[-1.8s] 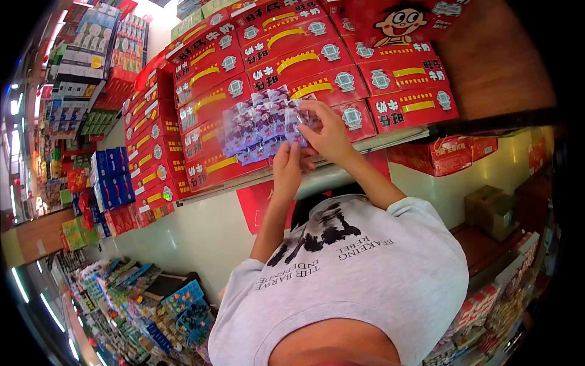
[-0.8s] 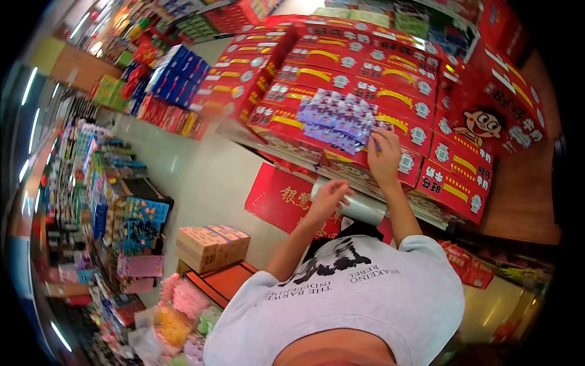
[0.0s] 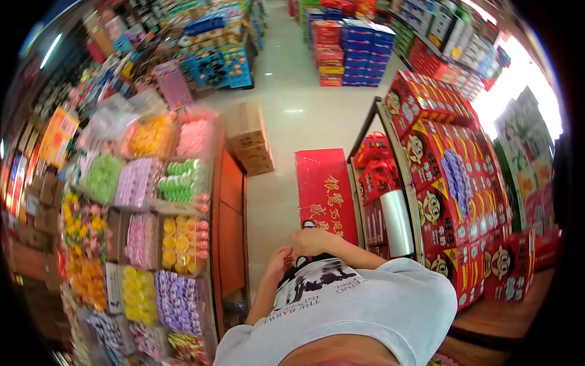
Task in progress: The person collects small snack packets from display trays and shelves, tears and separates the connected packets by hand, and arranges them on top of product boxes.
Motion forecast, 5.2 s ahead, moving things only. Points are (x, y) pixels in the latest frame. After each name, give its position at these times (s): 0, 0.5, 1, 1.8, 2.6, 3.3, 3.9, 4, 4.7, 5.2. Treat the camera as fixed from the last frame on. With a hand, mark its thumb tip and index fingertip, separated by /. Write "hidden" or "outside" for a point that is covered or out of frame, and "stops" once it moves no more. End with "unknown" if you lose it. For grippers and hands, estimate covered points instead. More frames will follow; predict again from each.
purple snack packet: hidden hidden hidden hidden (196, 294) (287, 269) (360, 253) (359, 247) (364, 194) (418, 189)
left hand: (288, 248)/(292, 249) (235, 271)/(240, 269) (192, 278)/(195, 276) (189, 303)/(191, 302) (201, 301)/(201, 301) (283, 269)/(288, 282) (357, 258)/(340, 269) (355, 248)/(338, 260) (362, 196)/(350, 208) (407, 191)/(405, 194)
right hand: (293, 253)/(294, 238) (240, 271)/(236, 261) (200, 282)/(193, 277) (190, 291)/(184, 277) (204, 295)/(201, 290) (290, 264)/(288, 260) (369, 248)/(365, 248) (369, 238)/(366, 240) (373, 188)/(370, 193) (424, 187)/(424, 190)

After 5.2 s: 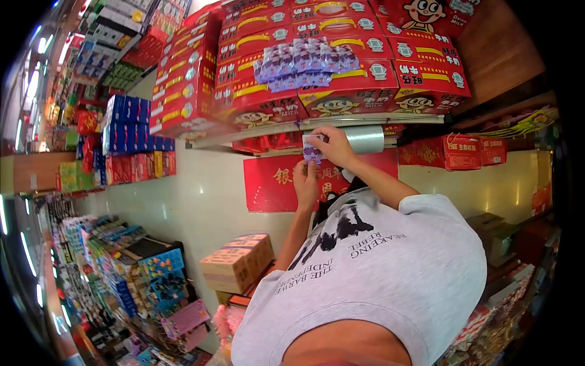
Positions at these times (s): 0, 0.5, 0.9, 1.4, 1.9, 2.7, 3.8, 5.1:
purple snack packet: (313, 149) (316, 56) (311, 54) (311, 58) hidden hidden hidden hidden
purple snack packet: hidden hidden hidden hidden hidden hidden (409, 337) (398, 310)
left hand: (313, 161)/(316, 162) (317, 70)/(308, 67) (318, 70)/(307, 66) (325, 94)/(314, 86) (343, 251)/(346, 247) (387, 310)/(385, 307) (412, 333)/(411, 335) (399, 308)/(401, 306)
right hand: (311, 141)/(315, 137) (324, 54)/(325, 43) (319, 52)/(320, 43) (318, 50)/(320, 40) (361, 239)/(351, 231) (401, 308)/(395, 307) (409, 331)/(406, 327) (388, 305)/(387, 303)

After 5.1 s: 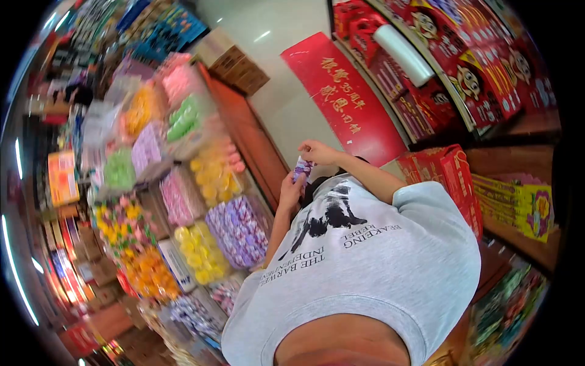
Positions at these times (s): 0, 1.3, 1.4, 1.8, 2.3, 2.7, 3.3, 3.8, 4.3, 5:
purple snack packet: (303, 169) (345, 46) (344, 41) (373, 27) (453, 19) (470, 21) (465, 21) (460, 16) hidden hidden
left hand: (304, 174)/(305, 178) (342, 51)/(335, 62) (341, 46)/(335, 56) (370, 34)/(367, 42) (443, 20)/(440, 18) (464, 23)/(467, 17) (459, 27)/(461, 20) (416, 47)/(414, 40) (330, 149)/(326, 154) (301, 196)/(298, 196)
right hand: (302, 155)/(302, 155) (352, 40)/(352, 49) (351, 35)/(352, 44) (375, 24)/(377, 30) (455, 21)/(460, 27) (470, 29)/(473, 30) (469, 27)/(471, 30) (463, 19)/(465, 20) (331, 103)/(327, 96) (298, 203)/(291, 198)

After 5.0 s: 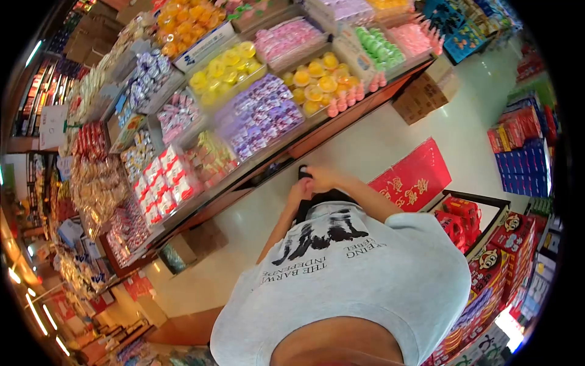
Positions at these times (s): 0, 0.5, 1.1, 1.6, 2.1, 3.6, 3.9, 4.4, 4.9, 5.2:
purple snack packet: hidden hidden (262, 143) (266, 159) (273, 196) (374, 320) (407, 316) (438, 314) (453, 337) (453, 336)
left hand: (312, 185)/(311, 181) (262, 146)/(259, 138) (262, 141)/(255, 130) (268, 159)/(263, 159) (277, 197)/(271, 200) (370, 316)/(365, 311) (404, 312)/(400, 307) (435, 310)/(437, 306) (450, 332)/(454, 327) (450, 331)/(454, 330)
right hand: (308, 188)/(311, 178) (267, 153)/(272, 147) (262, 148)/(263, 154) (272, 158)/(271, 161) (284, 192)/(282, 191) (379, 323)/(377, 318) (411, 319)/(408, 315) (441, 321)/(434, 316) (447, 339)/(448, 343) (448, 337)/(449, 339)

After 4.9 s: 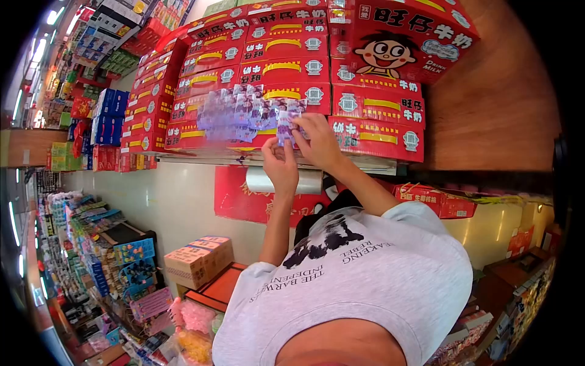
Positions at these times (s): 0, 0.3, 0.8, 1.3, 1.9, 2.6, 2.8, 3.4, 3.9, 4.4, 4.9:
purple snack packet: (285, 129) (284, 110) (282, 115) hidden hidden hidden hidden hidden hidden hidden hidden
purple snack packet: hidden hidden hidden hidden hidden hidden hidden (339, 361) (340, 362) (324, 365) (305, 335)
left hand: (288, 142)/(278, 139) (287, 123)/(279, 120) (286, 153)/(280, 148) (289, 280)/(286, 278) (323, 327)/(318, 326) (342, 361)/(342, 360) (340, 365)/(344, 363) (341, 361)/(343, 360) (339, 364)/(339, 362) outside/(323, 365) (304, 338)/(307, 337)
right hand: (298, 132)/(298, 121) (294, 115)/(293, 105) (294, 116)/(292, 107) (280, 154)/(279, 151) (326, 338)/(319, 334) (343, 363)/(337, 359) (342, 365)/(338, 360) (341, 359)/(337, 356) (339, 359)/(339, 357) (322, 362)/(321, 360) (305, 329)/(300, 326)

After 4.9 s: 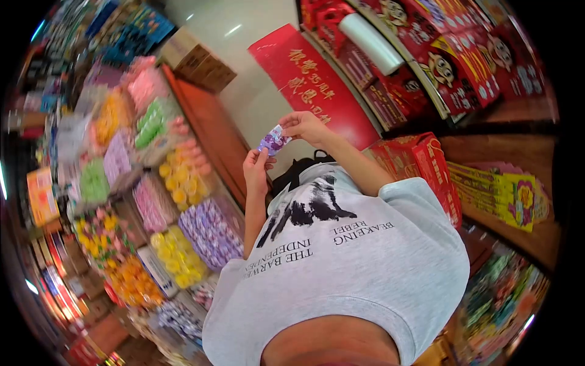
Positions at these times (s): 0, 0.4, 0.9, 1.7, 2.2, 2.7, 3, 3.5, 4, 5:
purple snack packet: (274, 141) (340, 98) (340, 44) (410, 8) outside outside outside hidden hidden hidden
left hand: (264, 149)/(266, 153) (335, 109)/(332, 115) (336, 53)/(333, 59) (400, 11)/(400, 12) (423, 1)/outside (423, 1)/outside (415, 4)/(413, 0) (287, 71)/(291, 75) (252, 142)/(253, 138) (209, 205)/(208, 210)
right hand: (284, 132)/(280, 126) (345, 86)/(345, 82) (346, 37)/(350, 35) (419, 11)/(422, 11) (436, 1)/outside (433, 2)/outside outside (326, 32)/(325, 29) (272, 134)/(260, 131) (206, 205)/(205, 206)

